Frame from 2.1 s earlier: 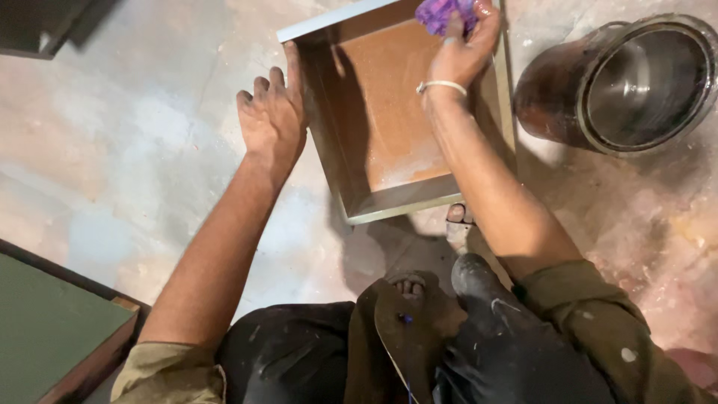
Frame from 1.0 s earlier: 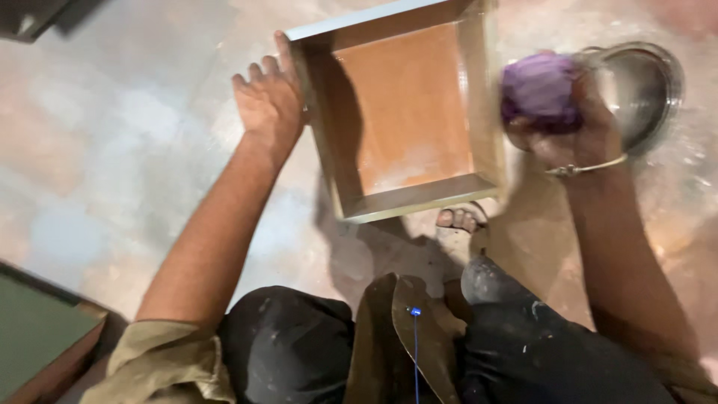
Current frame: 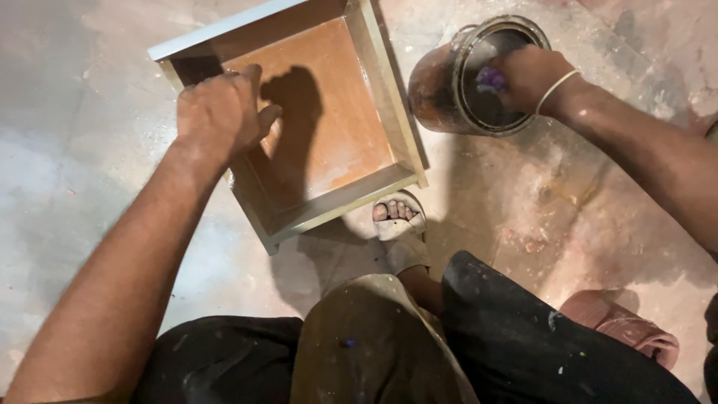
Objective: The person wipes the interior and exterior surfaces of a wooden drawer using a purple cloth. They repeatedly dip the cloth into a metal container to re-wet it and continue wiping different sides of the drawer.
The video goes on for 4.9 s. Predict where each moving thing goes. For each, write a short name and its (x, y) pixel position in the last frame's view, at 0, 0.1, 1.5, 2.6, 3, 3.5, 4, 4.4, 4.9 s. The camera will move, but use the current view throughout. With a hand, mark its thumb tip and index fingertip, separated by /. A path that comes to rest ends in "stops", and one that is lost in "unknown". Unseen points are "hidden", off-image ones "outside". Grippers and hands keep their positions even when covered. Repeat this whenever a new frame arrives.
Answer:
wooden drawer: (301, 116) (298, 115) (289, 118) (292, 115) (285, 112) (282, 114) (291, 111) stops
purple cloth: (491, 79) (485, 78) (491, 58) (481, 76) (483, 58) (519, 72) (475, 100) (505, 69) (542, 66)
left hand: (278, 111)/(248, 81) (274, 111)/(244, 82) (269, 113)/(259, 85) (271, 111)/(268, 79) (277, 108)/(268, 82) (283, 110)/(272, 85) (279, 110)/(270, 89) (276, 113)/(266, 91) (274, 111)/(264, 89)
right hand: (506, 93)/(497, 74) (501, 89)/(500, 78) (477, 90)/(478, 62) (482, 82)/(479, 72) (466, 69)/(465, 54) (520, 57)/(499, 61) (483, 114)/(471, 108) (521, 53)/(496, 41) (551, 68)/(542, 47)

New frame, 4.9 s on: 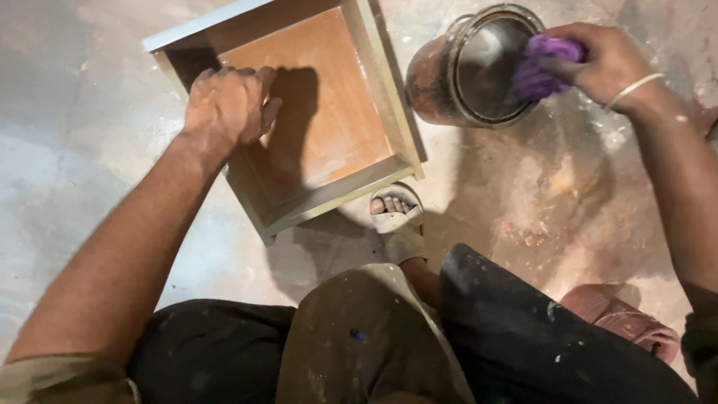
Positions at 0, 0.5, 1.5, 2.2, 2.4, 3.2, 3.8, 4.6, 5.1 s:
wooden drawer: (294, 104) (302, 104) (292, 94) (293, 96) (297, 92) stops
purple cloth: (544, 65) (387, 126) (238, 91) (275, 36) (270, 46) (226, 48) (260, 40) (313, 17) (320, 39)
left hand: (274, 100)/(264, 78) (222, 98)/(210, 90) (197, 132)/(196, 133) (212, 134)/(193, 134) (217, 133)/(197, 129) (217, 136)/(206, 132) (230, 137)/(222, 130) (249, 132)/(232, 130) (234, 135)/(226, 133)
right hand: (552, 68)/(545, 46) (405, 132)/(378, 119) (261, 126)/(259, 119) (281, 48)/(272, 34) (294, 60)/(273, 38) (239, 85)/(230, 77) (277, 53)/(266, 36) (325, 29)/(314, 12) (337, 66)/(328, 51)

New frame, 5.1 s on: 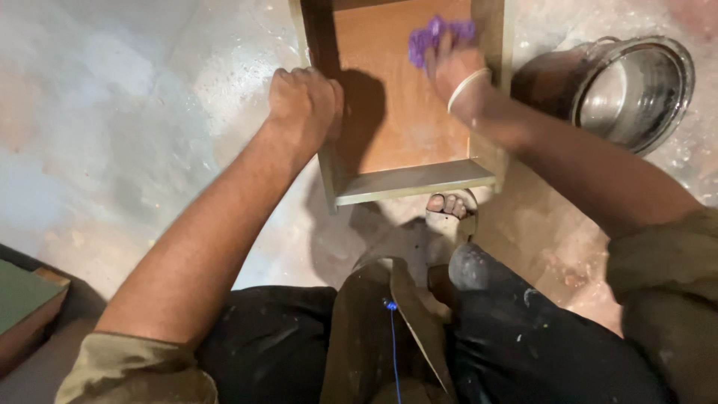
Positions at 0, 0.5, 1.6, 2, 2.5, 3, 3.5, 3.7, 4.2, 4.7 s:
wooden drawer: (404, 85) (416, 99) (430, 103) (429, 96) (432, 96) (426, 94) (424, 97) (429, 97) (424, 98) (419, 89)
purple cloth: (435, 39) (367, 140) (357, 162) (351, 143) (379, 181) (356, 178) (449, 174) (379, 188) (477, 136) (383, 157)
left hand: (329, 109)/(321, 104) (321, 104)/(316, 101) (294, 117)/(339, 95) (290, 113)/(336, 88) (326, 101)/(318, 96) (324, 106)/(321, 98) (326, 110)/(323, 98) (331, 107)/(326, 97) (332, 97)/(325, 93) (333, 98)/(326, 94)
right hand: (442, 72)/(438, 54) (387, 130)/(380, 125) (355, 127)/(339, 113) (355, 155)/(351, 140) (423, 185)/(387, 186) (375, 184)/(364, 181) (467, 188)/(462, 185) (412, 208)/(385, 198) (488, 148)/(469, 134) (408, 166)/(398, 159)

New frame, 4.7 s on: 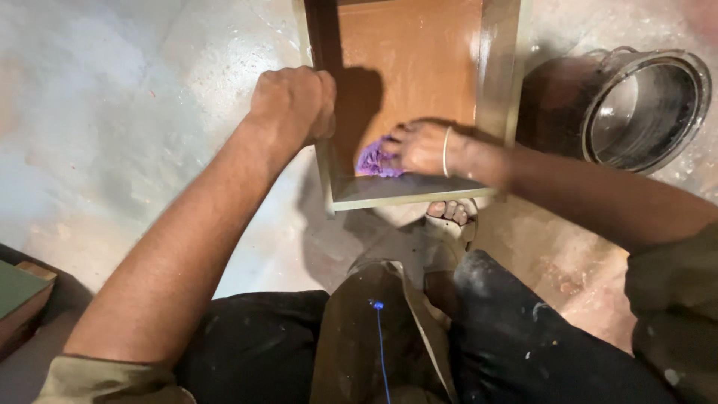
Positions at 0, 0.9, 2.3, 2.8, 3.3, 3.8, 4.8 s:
wooden drawer: (412, 88) (401, 84) (413, 101) (411, 85) (415, 77) (482, 113) (518, 87)
purple cloth: (378, 158) (429, 128) (496, 178) (654, 186) (629, 156) (540, 131) (585, 180)
left hand: (321, 101)/(314, 96) (310, 95)/(298, 88) (435, 63)/(431, 51) (390, 214)/(377, 170) (390, 213)/(387, 201) (454, 187)/(423, 171) (555, 105)/(509, 108)
right hand: (404, 168)/(395, 160) (442, 139)/(435, 121) (524, 193)/(509, 142) (659, 208)/(641, 157) (636, 158)/(631, 137) (548, 135)/(552, 94) (610, 178)/(597, 160)

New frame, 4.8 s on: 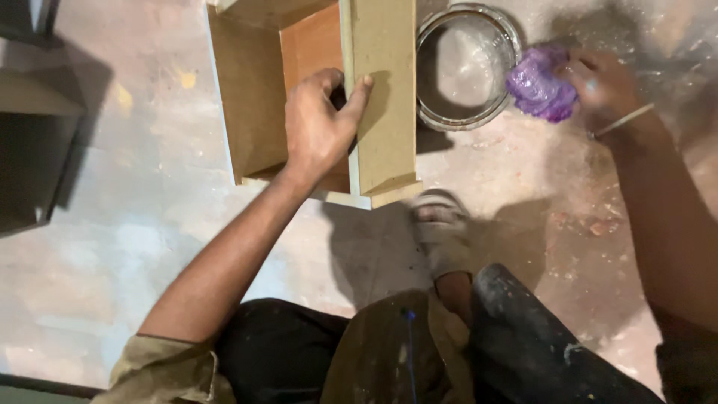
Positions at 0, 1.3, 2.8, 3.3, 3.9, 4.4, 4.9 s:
wooden drawer: (320, 92) (313, 81) (318, 83) (315, 91) (309, 83) (302, 77) (296, 84)
purple cloth: (541, 83) (433, 176) (373, 132) (364, 45) outside (403, 136) (421, 68)
left hand: (366, 78)/(339, 104) (349, 59)/(325, 85) (307, 47)/(333, 107) (311, 58)/(329, 110) (349, 90)/(333, 100) (344, 80)/(329, 97) (347, 85)/(332, 93)
right hand: (558, 65)/(541, 56) (450, 199)/(430, 172) (388, 151)/(358, 121) (391, 97)/(360, 63) outside (416, 154)/(404, 116) (431, 69)/(420, 52)

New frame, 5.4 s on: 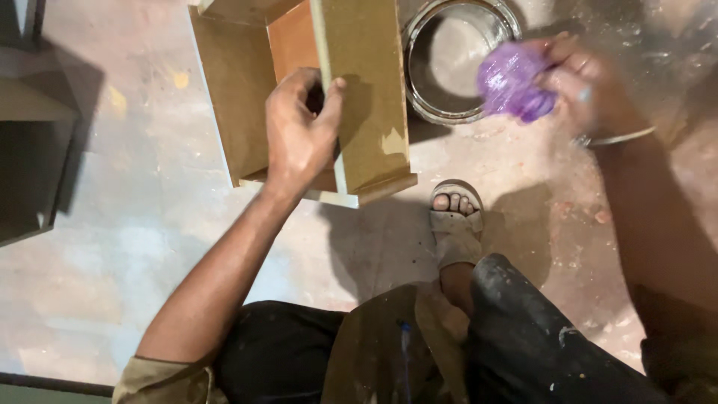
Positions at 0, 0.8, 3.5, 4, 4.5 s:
purple cloth: (516, 81) (415, 108) outside outside (419, 163)
left hand: (338, 84)/(328, 93) (321, 82)/(314, 100) (309, 82)/(304, 100) (306, 82)/(303, 103) (320, 82)/(312, 106)
right hand: (534, 74)/(506, 59) (423, 109)/(395, 82) outside (363, 19)/outside (432, 195)/(413, 151)

